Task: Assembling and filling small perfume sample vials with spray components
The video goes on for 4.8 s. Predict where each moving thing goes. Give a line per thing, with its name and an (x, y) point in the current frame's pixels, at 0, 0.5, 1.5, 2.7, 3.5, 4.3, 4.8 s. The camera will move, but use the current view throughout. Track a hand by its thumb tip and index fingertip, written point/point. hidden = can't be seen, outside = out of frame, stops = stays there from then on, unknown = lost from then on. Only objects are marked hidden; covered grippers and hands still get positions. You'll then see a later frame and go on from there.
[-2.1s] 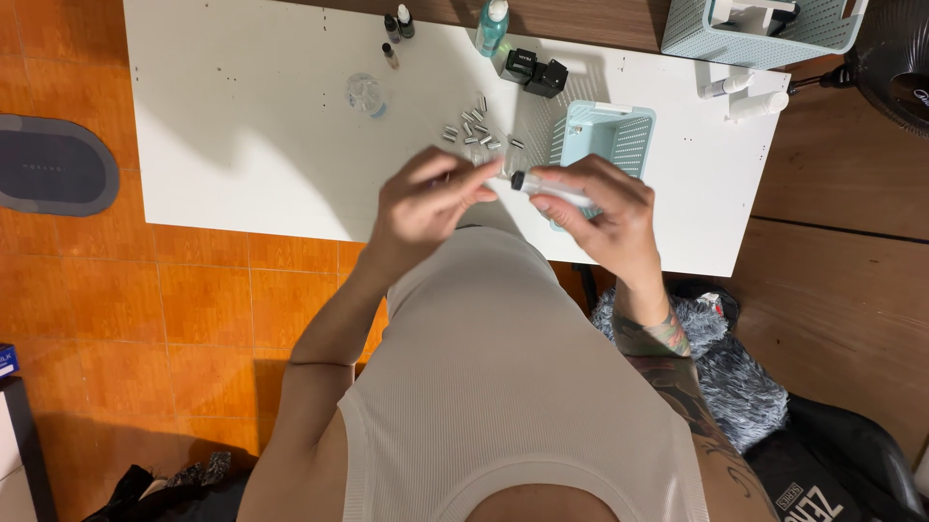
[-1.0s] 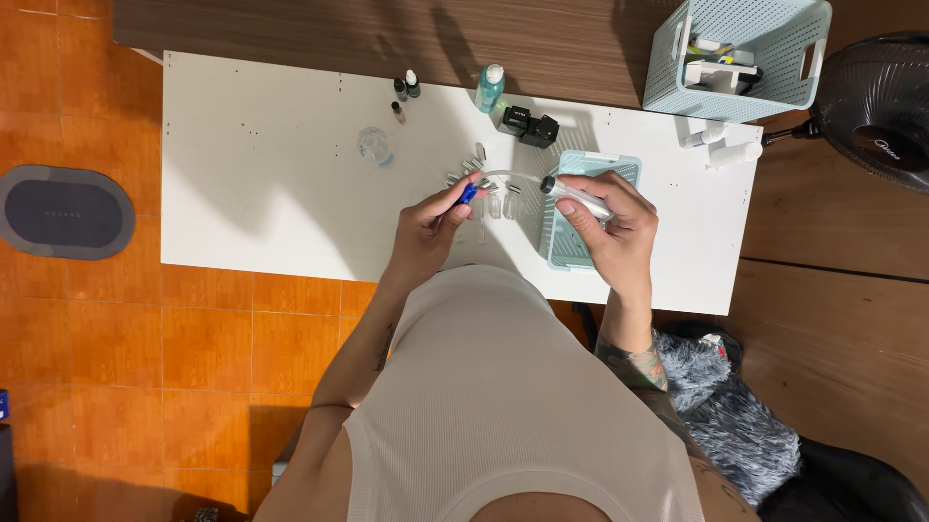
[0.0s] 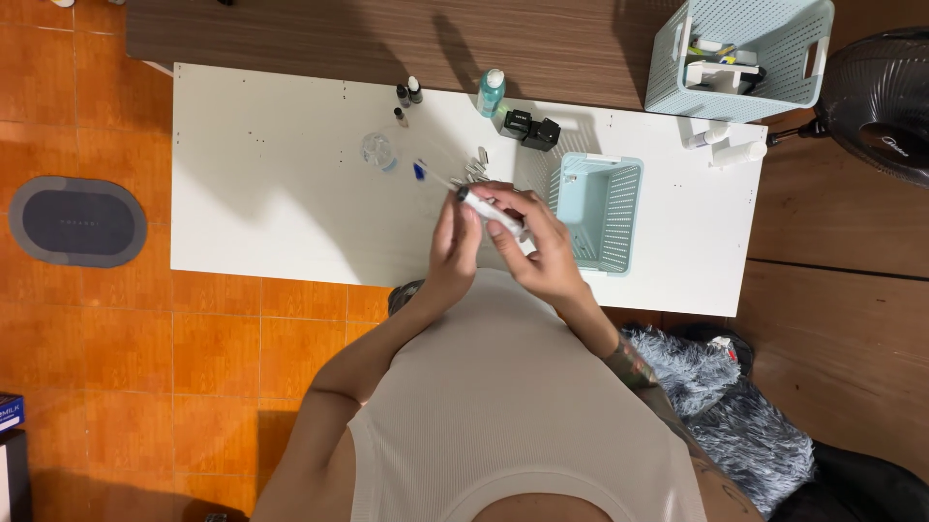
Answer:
clear syringe with tube and blue tip: (491, 215) (466, 195) (477, 191) (465, 195) stops
left hand: (470, 212)/(488, 181) (436, 194)/(473, 179) (443, 199)/(483, 152) (432, 188)/(471, 178) stops
right hand: (488, 223)/(489, 187) (493, 224)/(505, 220) (509, 222)/(523, 220) (489, 235)/(499, 234) (487, 240)/(498, 239) (488, 242)/(501, 244) (491, 246)/(504, 247)

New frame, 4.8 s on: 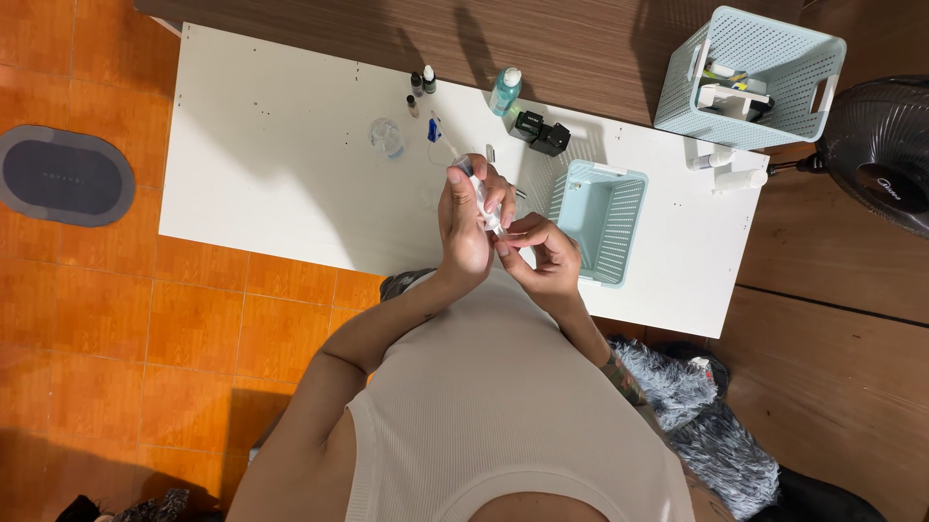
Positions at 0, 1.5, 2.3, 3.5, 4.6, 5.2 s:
left hand: (448, 178)/(487, 181) (455, 173)/(494, 176) (456, 178)/(493, 182) (441, 174)/(476, 179) (430, 169)/(468, 173) (421, 166)/(460, 170)
right hand: (497, 244)/(510, 247) (505, 247)/(519, 253) (511, 259)/(524, 263) (506, 267)/(521, 274) stops

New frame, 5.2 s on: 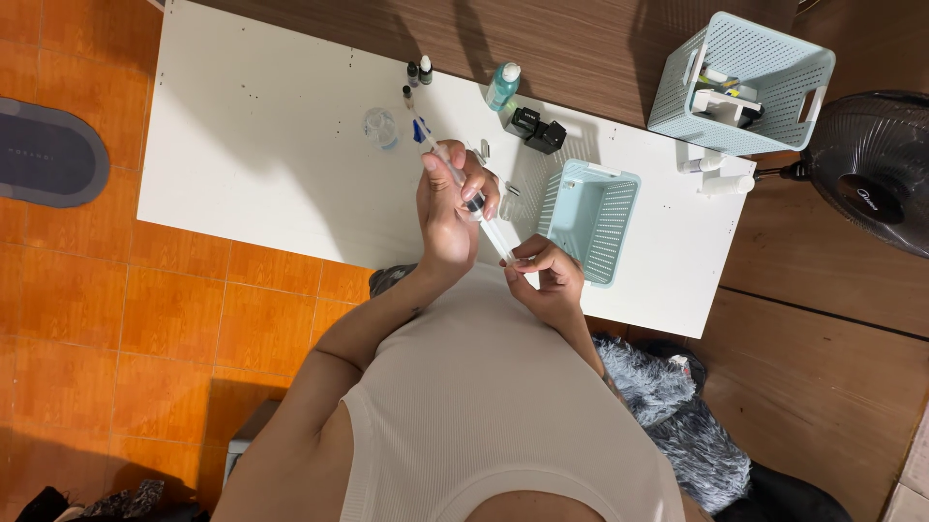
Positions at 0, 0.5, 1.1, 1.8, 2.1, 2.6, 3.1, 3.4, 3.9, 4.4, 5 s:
clear syringe with tube and blue tip: (473, 202) (460, 197) (453, 191) stops
left hand: (422, 163)/(461, 169) (407, 153)/(446, 153) (397, 147)/(433, 143) stops
right hand: (504, 266)/(518, 274) (495, 260)/(510, 266) (495, 253)/(503, 259) (500, 253)/(506, 255) (500, 251)/(505, 254) (498, 252)/(504, 254) (495, 251)/(505, 254) (496, 250)/(505, 253) (495, 253)/(505, 255) (495, 254)/(504, 256) (492, 253)/(495, 252)

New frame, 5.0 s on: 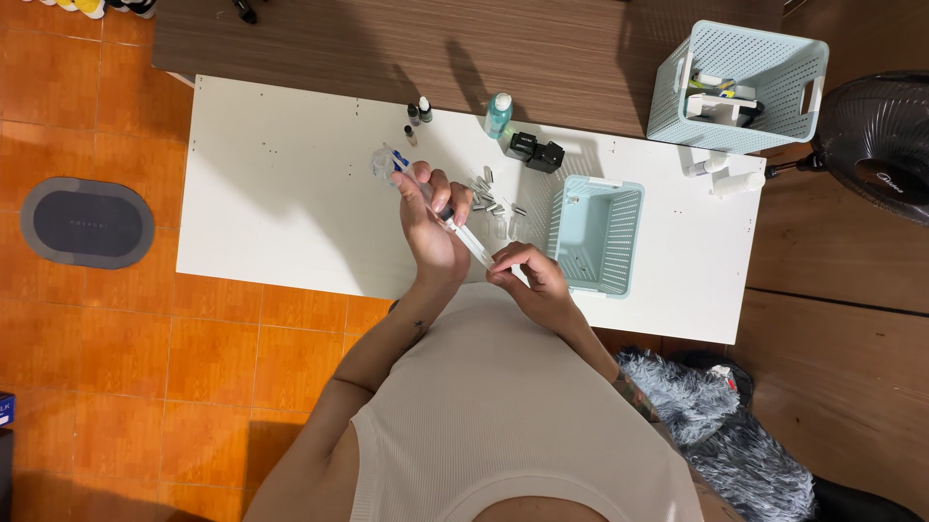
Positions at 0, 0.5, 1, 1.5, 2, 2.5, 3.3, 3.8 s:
clear syringe with tube and blue tip: (447, 215) (465, 223) (470, 228) (480, 231) (485, 233) (489, 235) stops
left hand: (390, 182)/(426, 179) (412, 185)/(450, 188) (415, 199)/(454, 200) (437, 197)/(476, 208) (446, 203)/(486, 219) (454, 210)/(497, 225) (457, 214)/(500, 227) (462, 214)/(503, 229)
right hand: (492, 271)/(493, 270) (499, 277)/(506, 267) (513, 268)/(521, 267) (503, 280)/(520, 257) (504, 283)/(526, 251) (504, 280)/(525, 251) (507, 276)/(524, 249) (510, 274)/(525, 247)

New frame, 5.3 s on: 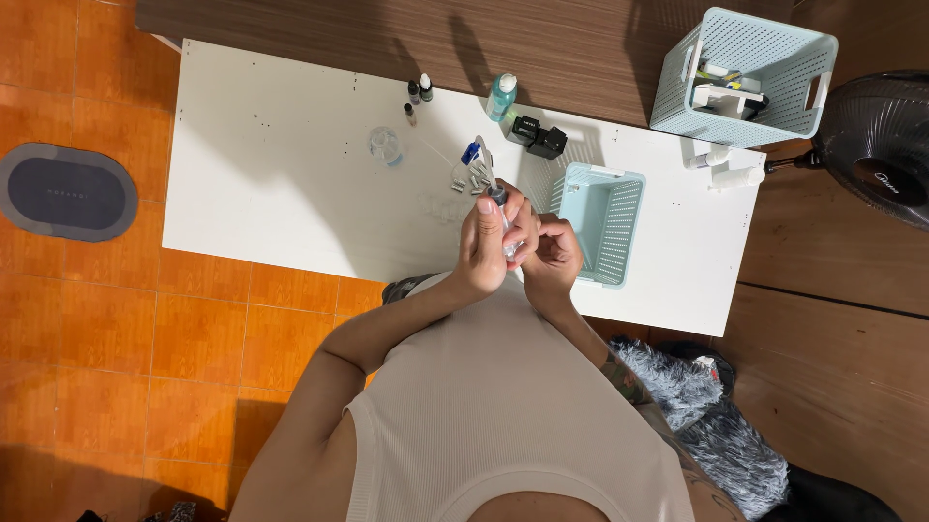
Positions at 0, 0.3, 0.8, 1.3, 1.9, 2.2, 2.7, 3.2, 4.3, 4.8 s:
clear syringe with tube and blue tip: (504, 220) (504, 220) (480, 196) (472, 191) (455, 198) (455, 198) (455, 198) stops
left hand: (476, 205)/(513, 221) (479, 205)/(515, 223) (455, 173)/(488, 175) (437, 168)/(476, 167) (418, 170)/(449, 174) (420, 170)/(447, 175) (415, 167)/(443, 172) (412, 168)/(439, 172) stops
right hand: (512, 245)/(531, 238) (511, 242)/(533, 240) (494, 234)/(500, 223) (495, 207)/(500, 233) (467, 213)/(488, 243) (467, 214)/(485, 245) (468, 217)/(485, 242) (472, 221)/(486, 244) (471, 225)/(491, 251) (471, 228)/(491, 253)

